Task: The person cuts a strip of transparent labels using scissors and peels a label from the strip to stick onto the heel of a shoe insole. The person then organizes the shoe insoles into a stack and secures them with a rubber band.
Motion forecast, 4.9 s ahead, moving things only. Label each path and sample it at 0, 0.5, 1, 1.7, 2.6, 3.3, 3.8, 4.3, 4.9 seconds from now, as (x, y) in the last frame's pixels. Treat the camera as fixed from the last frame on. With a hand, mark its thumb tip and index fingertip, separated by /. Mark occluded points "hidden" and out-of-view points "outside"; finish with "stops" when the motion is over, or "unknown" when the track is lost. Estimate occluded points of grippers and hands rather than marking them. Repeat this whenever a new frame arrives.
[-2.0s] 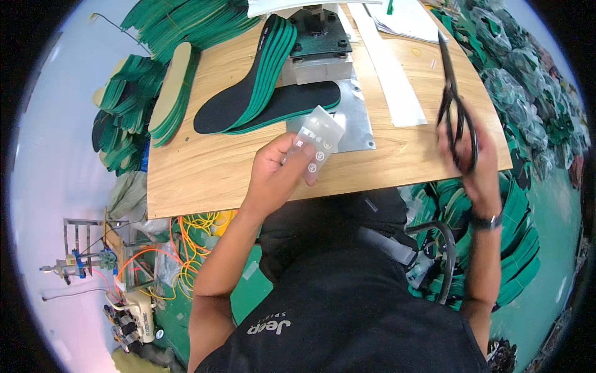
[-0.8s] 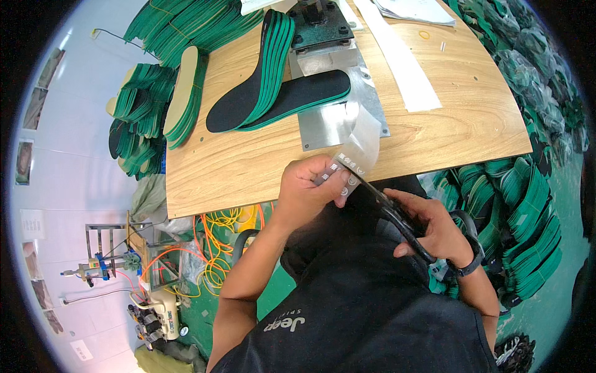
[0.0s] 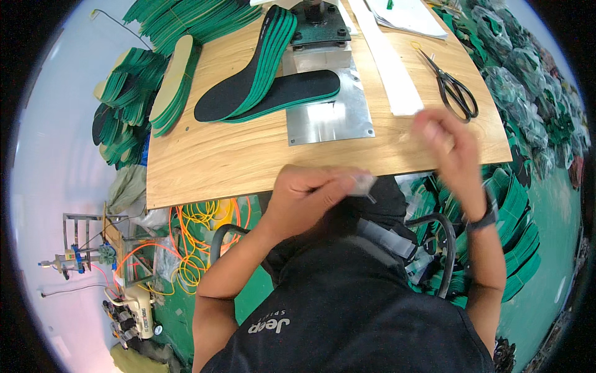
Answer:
short transparent label strip: (361, 185) (320, 138) (326, 87) (320, 85) (324, 88) stops
stack of black and green insoles with logos: (256, 90) (256, 90) (278, 79) (269, 88) stops
left hand: (351, 186)/(362, 182) (293, 143)/(297, 124) (285, 98)/(267, 40) (262, 83)/(255, 44) (260, 87)/(253, 50) (260, 89)/(257, 56) stops
right hand: (422, 127)/(425, 113) (340, 147)/(335, 164) (340, 88)/(339, 102) (345, 108)/(337, 88) (354, 119)/(344, 94) (350, 121)/(339, 92) (348, 120)/(337, 92) (350, 118)/(342, 90) (362, 146)/(357, 115)

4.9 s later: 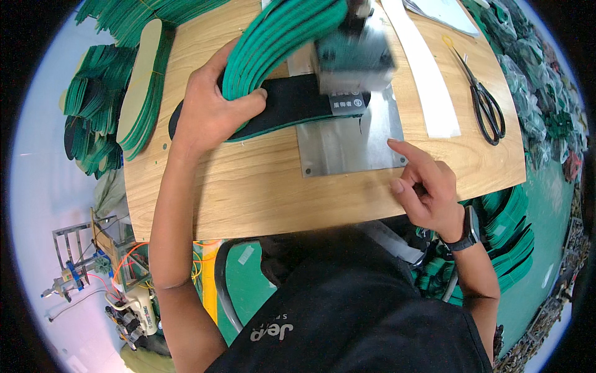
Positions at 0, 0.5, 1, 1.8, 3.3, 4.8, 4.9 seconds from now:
short transparent label strip: (346, 103) (345, 99) (343, 95) (343, 93) (345, 86) stops
long transparent label strip: hidden hidden hidden hidden (422, 63) (439, 157) (440, 182)
stack of black and green insoles with logos: (268, 93) (282, 90) (286, 93) (239, 100) (256, 94) stops
left hand: (259, 94)/(250, 46) (284, 113)/(274, 42) (285, 116)/(283, 53) (226, 88)/(220, 63) (251, 80)/(235, 31) (431, 166)/(422, 158) (431, 187)/(428, 180)
right hand: (393, 180)/(391, 143) (385, 159)/(390, 134) (356, 109)/(359, 105) (354, 115)/(355, 109) (431, 72)/(440, 73) (444, 210)/(457, 203) (432, 252)/(452, 235)

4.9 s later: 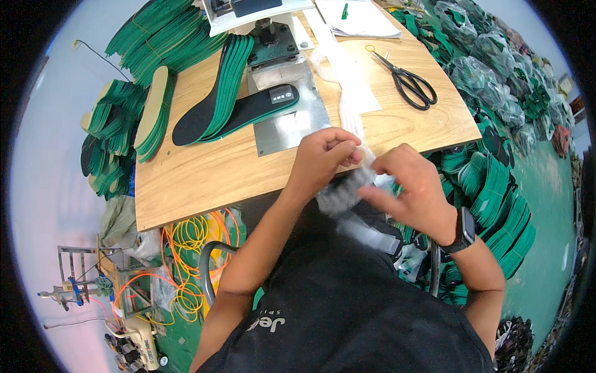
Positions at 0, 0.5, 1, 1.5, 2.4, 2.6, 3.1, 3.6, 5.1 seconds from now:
black scissors: (405, 79) (405, 79) (405, 79) (405, 79) (403, 77) (409, 84) (349, 185) (352, 185) (413, 82)
long transparent label strip: (354, 135) (360, 162) (343, 196) (334, 209) (303, 171) (303, 160) (292, 165) (301, 174) (309, 199)
left hand: (353, 145)/(356, 145) (349, 192)/(353, 199) (308, 167)/(323, 171) (285, 192)/(297, 209) (295, 156)/(308, 161) (296, 153)/(300, 149) (286, 147)/(292, 146) (300, 156)/(305, 158) (381, 205)/(376, 201)
right hand: (363, 190)/(378, 172) (354, 157)/(370, 152) (352, 244)/(364, 238) (353, 210)/(368, 208) (418, 92)/(419, 82) (420, 106)/(419, 100) (361, 225)/(355, 200) (359, 226)/(361, 195) (420, 90)/(426, 86)

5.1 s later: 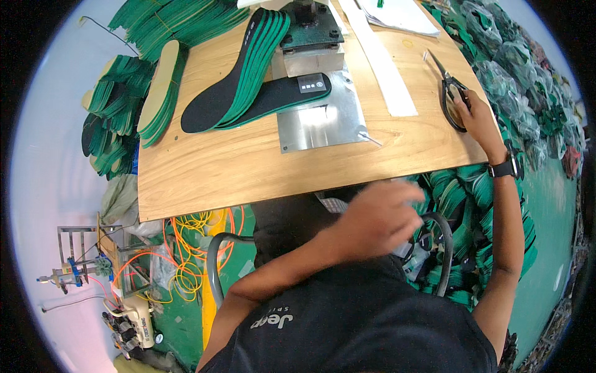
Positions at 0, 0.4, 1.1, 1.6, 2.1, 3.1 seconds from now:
black scissors: (450, 89) (438, 80) stops
long transparent label strip: (335, 205) (389, 183) (333, 157) (313, 140) (314, 131) (314, 132)
stack of black and green insoles with logos: (244, 95) (244, 95) (260, 93) (255, 91) (224, 96) (235, 99)
left hand: (410, 222)/(405, 217) (384, 176)/(385, 176) (267, 118)/(254, 58) (256, 103)/(251, 65) (214, 87)/(206, 76) (227, 93)/(220, 83)
right hand: (456, 98)/(462, 94) (407, 155)/(409, 137) (345, 166)/(345, 162) (331, 163)/(332, 163) (324, 111)/(329, 125) (325, 113)/(333, 127)

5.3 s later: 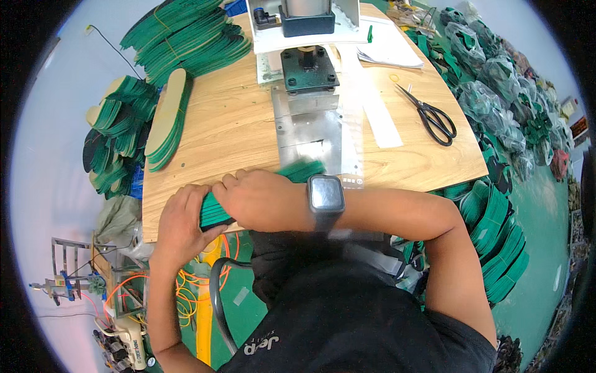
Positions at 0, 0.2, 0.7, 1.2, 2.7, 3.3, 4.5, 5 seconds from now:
stack of black and green insoles with logos: (265, 188) (243, 211) (440, 90) (445, 96) (441, 111) stops
stack of green insoles with tan undersides: (169, 117) (169, 117) (160, 121) (162, 127) (259, 218) (245, 240) (259, 186) (256, 182)
yellow rubber band: hidden hidden hidden (168, 129) (244, 228) hidden (337, 151) (340, 147)
left hand: (213, 226)/(199, 187) (200, 244)/(174, 190) (143, 128)/(138, 125) (164, 132)/(154, 140) (260, 255)/(234, 214) (189, 243)/(183, 214) (233, 214)/(202, 163) (227, 211)/(197, 174)
right hand: (232, 220)/(217, 193) (259, 235)/(247, 207) (442, 106)/(456, 96) (448, 79)/(446, 90) (282, 234)/(279, 229) (493, 124)/(419, 101) (316, 192)/(302, 147) (314, 187)/(306, 135)

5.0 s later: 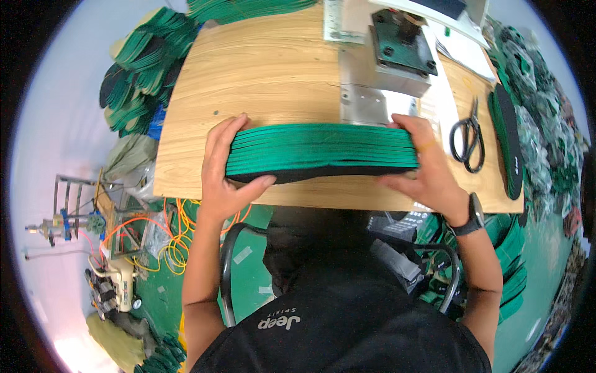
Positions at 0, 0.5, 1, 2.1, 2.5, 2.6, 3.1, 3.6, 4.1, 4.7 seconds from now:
long transparent label strip: (410, 219) (410, 219) (410, 219) (410, 219) (410, 219) (410, 219) (412, 187) (409, 201) (371, 210) (393, 162)
stack of green insoles with tan undersides: (321, 152) (327, 161) (326, 136) (330, 110) (328, 101) (332, 101) (332, 101) (332, 101) (332, 101) (333, 95)
yellow rubber band: (426, 145) (421, 155) (441, 132) (427, 115) (427, 110) (449, 125) (437, 213) (435, 240) (435, 212) (431, 172)
left hand: (274, 176)/(248, 123) (275, 184)/(253, 128) (256, 134)/(249, 102) (272, 143)/(251, 68) (269, 131)/(250, 66) (259, 128)/(232, 69) (399, 192)/(420, 184) (369, 256)/(381, 248) (379, 204)/(385, 198) (348, 115)/(341, 67)
right hand: (382, 177)/(394, 118) (387, 178)/(394, 125) (398, 150)/(413, 116) (392, 136)/(401, 103) (392, 127)/(405, 104) (411, 135)/(424, 104) (410, 216)/(416, 206) (409, 238)/(407, 234) (379, 242)/(374, 237) (407, 159)/(395, 162)

